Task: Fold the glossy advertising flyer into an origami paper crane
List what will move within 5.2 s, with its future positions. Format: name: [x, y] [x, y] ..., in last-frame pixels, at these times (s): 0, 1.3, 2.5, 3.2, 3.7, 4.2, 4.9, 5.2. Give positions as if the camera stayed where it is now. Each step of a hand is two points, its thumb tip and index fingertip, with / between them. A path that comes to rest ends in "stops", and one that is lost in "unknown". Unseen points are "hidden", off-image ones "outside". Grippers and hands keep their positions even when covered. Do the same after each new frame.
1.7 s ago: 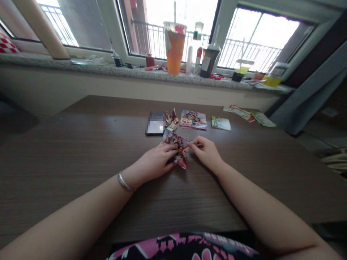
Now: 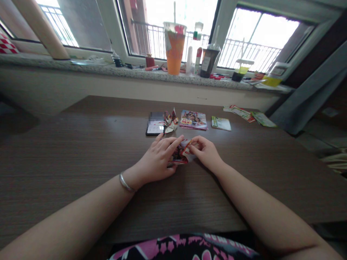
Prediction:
partly folded glossy flyer: [181, 152] [178, 150] [179, 147] [180, 146] [182, 148] [182, 145] stops
left hand: [174, 164]/[184, 138] [176, 157]/[174, 127] [177, 151]/[180, 144] [179, 151]/[179, 148] [179, 153]/[181, 150] [177, 150]/[178, 150] [179, 153]/[179, 155] [179, 153]/[180, 155]
right hand: [187, 147]/[188, 146] [188, 146]/[188, 146] [187, 150]/[187, 150] [187, 150]/[188, 150] [187, 152]/[188, 152] [188, 151]/[187, 152] [186, 154]/[183, 155] [185, 156]/[182, 157]

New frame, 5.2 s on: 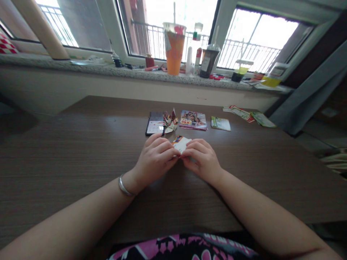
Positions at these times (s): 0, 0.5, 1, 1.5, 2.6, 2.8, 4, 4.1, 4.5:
left hand: [177, 154]/[179, 156] [177, 156]/[176, 160] [177, 156]/[175, 160] [177, 156]/[175, 158] [171, 150]/[170, 149] [167, 144]/[167, 144] [169, 150]/[172, 145] stops
right hand: [184, 157]/[180, 158] [185, 155]/[184, 157] [187, 153]/[185, 155] [187, 152]/[186, 155] [191, 150]/[190, 153] [192, 150]/[191, 152] [188, 151]/[184, 143] [187, 151]/[183, 145] [185, 155]/[181, 156]

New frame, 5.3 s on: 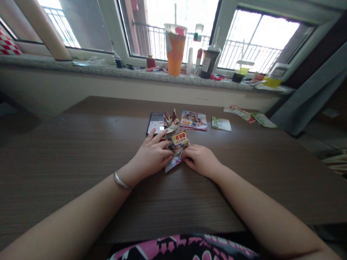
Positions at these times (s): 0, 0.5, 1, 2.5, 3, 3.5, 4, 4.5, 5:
left hand: [173, 157]/[173, 158] [174, 162]/[180, 161] [175, 165]/[181, 163] [176, 170]/[183, 163] [176, 171]/[182, 157] [175, 169]/[179, 154] [175, 169]/[176, 156] [176, 170]/[180, 154] [178, 167]/[183, 140]
right hand: [185, 159]/[183, 160] [185, 158]/[182, 156] [187, 152]/[186, 152] [189, 150]/[187, 151] [189, 150]/[186, 152] [189, 150]/[186, 152] [187, 151]/[186, 143] [190, 143]/[195, 141] [186, 151]/[187, 152]

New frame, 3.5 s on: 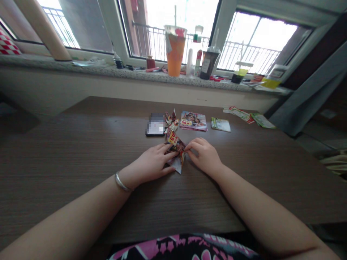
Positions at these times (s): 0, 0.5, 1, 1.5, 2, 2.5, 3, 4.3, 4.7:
partly folded glossy flyer: [177, 148] [178, 149] [180, 147] [178, 154] [181, 155] [181, 154] [179, 153] [178, 146] [177, 147]
left hand: [175, 169]/[179, 154] [175, 169]/[175, 156] [176, 170]/[180, 155] [178, 167]/[183, 140] [176, 167]/[183, 140] [178, 166]/[183, 138] [176, 161]/[182, 136] [176, 152]/[175, 148] [175, 152]/[176, 149]
right hand: [188, 150]/[186, 152] [187, 151]/[186, 143] [190, 143]/[194, 141] [185, 151]/[186, 152] [187, 148]/[188, 148] [187, 147]/[189, 146] [187, 148]/[189, 149] [185, 151]/[184, 147] [186, 151]/[186, 149]

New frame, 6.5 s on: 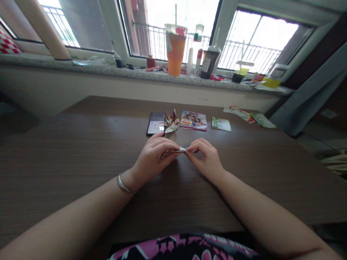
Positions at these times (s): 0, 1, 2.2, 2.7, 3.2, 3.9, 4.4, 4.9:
partly folded glossy flyer: [180, 150] [179, 145] [178, 143] [177, 147] [176, 147] [178, 144] stops
left hand: [178, 154]/[180, 151] [177, 153]/[178, 154] [178, 156]/[178, 159] stops

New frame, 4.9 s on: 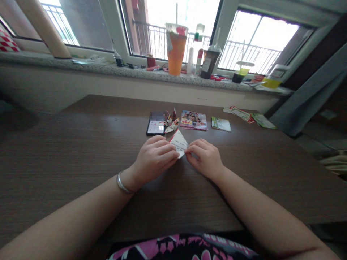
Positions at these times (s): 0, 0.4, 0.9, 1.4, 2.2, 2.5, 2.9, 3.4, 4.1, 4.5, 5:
left hand: [179, 157]/[177, 159] [178, 155]/[176, 157] [168, 144]/[167, 145] [171, 142]/[168, 145] [170, 146]/[173, 145] [170, 148]/[174, 146] [169, 149]/[173, 145] [173, 156]/[176, 155] [173, 164]/[182, 164] [175, 168]/[186, 164] [176, 171]/[186, 166]
right hand: [187, 153]/[186, 155] [186, 155]/[186, 157] [193, 149]/[192, 151] [190, 149]/[186, 148] [187, 151]/[186, 152] [185, 157]/[183, 157] [185, 159]/[183, 159] [186, 157]/[184, 158] [187, 151]/[185, 152] [189, 150]/[186, 150] [188, 149]/[186, 146]

